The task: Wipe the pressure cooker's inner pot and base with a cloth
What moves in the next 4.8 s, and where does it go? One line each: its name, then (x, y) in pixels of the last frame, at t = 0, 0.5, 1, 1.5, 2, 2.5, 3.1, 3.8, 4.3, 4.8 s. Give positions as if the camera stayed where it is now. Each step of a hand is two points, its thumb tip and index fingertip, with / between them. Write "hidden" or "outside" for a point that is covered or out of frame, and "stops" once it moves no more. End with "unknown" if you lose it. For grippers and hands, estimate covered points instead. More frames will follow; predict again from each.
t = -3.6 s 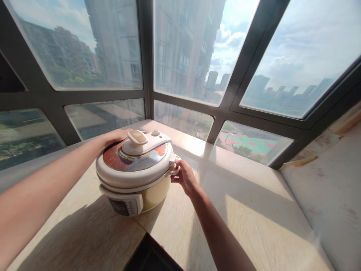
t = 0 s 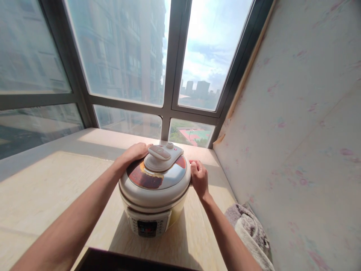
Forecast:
left hand: (157, 149)/(150, 154) (157, 149)/(150, 153) (150, 140)/(145, 148) (175, 155)/(167, 155) (172, 160)/(167, 157) (171, 158)/(163, 157) (170, 157)/(165, 155) (172, 158)/(166, 156) stops
right hand: (193, 162)/(187, 164) (193, 163)/(188, 164) (193, 163)/(187, 164) (192, 163)/(187, 164) (192, 162)/(187, 164) (193, 161)/(187, 164) (201, 160)/(189, 164) (197, 168)/(190, 166) stops

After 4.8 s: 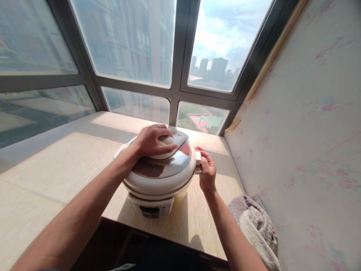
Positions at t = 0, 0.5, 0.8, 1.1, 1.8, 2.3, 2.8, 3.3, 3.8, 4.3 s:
cream and gold pressure cooker body: (159, 197) (159, 198) (159, 198) (160, 197) (159, 196) (158, 194) (160, 180) stops
round white cooker lid with handle: (159, 160) (159, 160) (160, 160) (159, 159) (159, 156) (158, 154) (185, 140) (222, 145) (222, 158) (217, 160)
left hand: (175, 145)/(171, 140) (175, 145)/(171, 141) (175, 146)/(171, 141) (176, 145)/(171, 140) (174, 140)/(170, 138) (175, 136)/(170, 136) (213, 116)/(201, 118) (253, 136)/(236, 130) (244, 154)/(234, 145) (230, 158)/(227, 149)
right hand: (202, 157)/(197, 153) (201, 156)/(196, 153) (201, 155)/(197, 153) (199, 155)/(198, 153) (200, 153)/(198, 154) (207, 150)/(195, 152) (203, 173)/(192, 158) (208, 213)/(202, 195) (205, 216)/(201, 212) (209, 222)/(201, 215)

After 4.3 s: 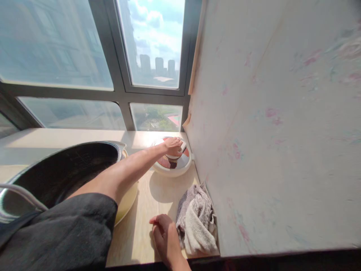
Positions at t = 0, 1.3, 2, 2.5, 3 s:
cream and gold pressure cooker body: (79, 192) (79, 192) (79, 192) (79, 192) (55, 214)
left hand: (182, 154)/(180, 145) (175, 156)/(175, 151) (161, 149)/(162, 143) (58, 145)/(64, 141) (41, 161)/(48, 169)
right hand: (158, 228)/(149, 224) (156, 226)/(150, 226) (156, 226)/(152, 225) (151, 210)/(152, 209) (119, 170)/(136, 157)

